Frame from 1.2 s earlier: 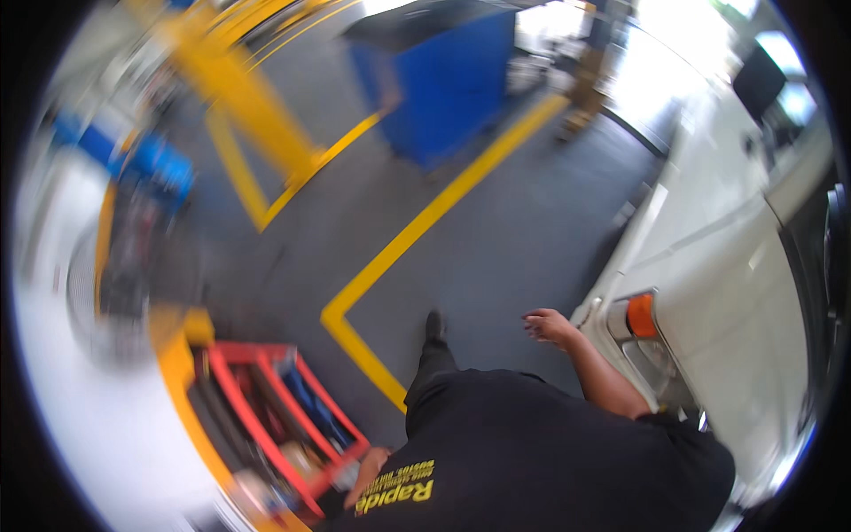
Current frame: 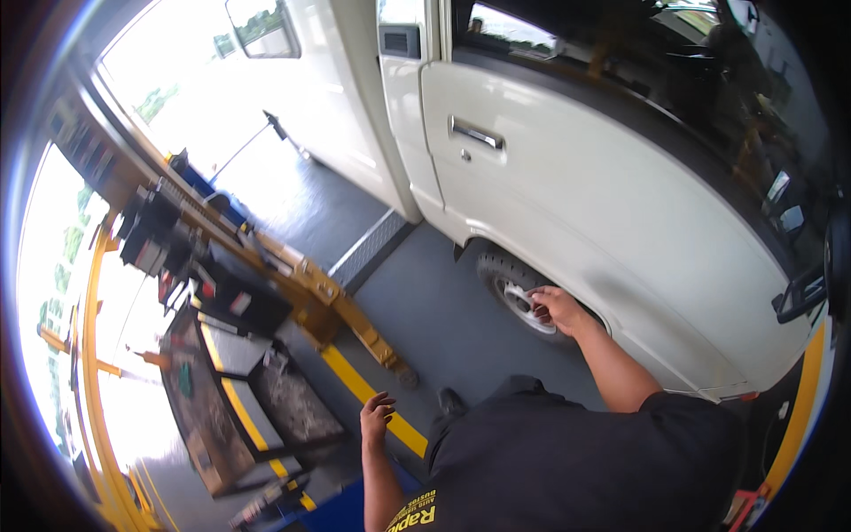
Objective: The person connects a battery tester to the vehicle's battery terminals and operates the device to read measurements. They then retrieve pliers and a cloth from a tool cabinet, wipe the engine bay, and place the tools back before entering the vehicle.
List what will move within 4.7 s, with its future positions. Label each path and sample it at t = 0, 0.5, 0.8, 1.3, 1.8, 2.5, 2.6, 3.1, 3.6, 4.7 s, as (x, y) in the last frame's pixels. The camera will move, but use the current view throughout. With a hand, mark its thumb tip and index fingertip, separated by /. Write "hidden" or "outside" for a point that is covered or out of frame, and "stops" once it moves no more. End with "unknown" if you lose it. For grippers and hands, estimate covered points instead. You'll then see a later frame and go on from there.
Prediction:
white van passenger door: (605, 186) (605, 186) (602, 204) (502, 352) (464, 488) outside (533, 524) (550, 521) (633, 445) (752, 336)
left hand: (387, 411)/(388, 395) (394, 235)/(409, 233) (397, 202)/(409, 209) (380, 187)/(390, 197) (418, 230)/(428, 244) (494, 402)/(518, 427) (497, 426)/(523, 445) (494, 480)/(505, 487) (511, 445)/(534, 483) (625, 251)/(632, 247)
right hand: (536, 297)/(529, 298) (493, 163)/(477, 169) (492, 153)/(485, 155) (406, 288)/(422, 289) (298, 510)/(316, 514) outside outside (274, 520)/(286, 526) (481, 433)/(484, 435) (625, 261)/(628, 257)

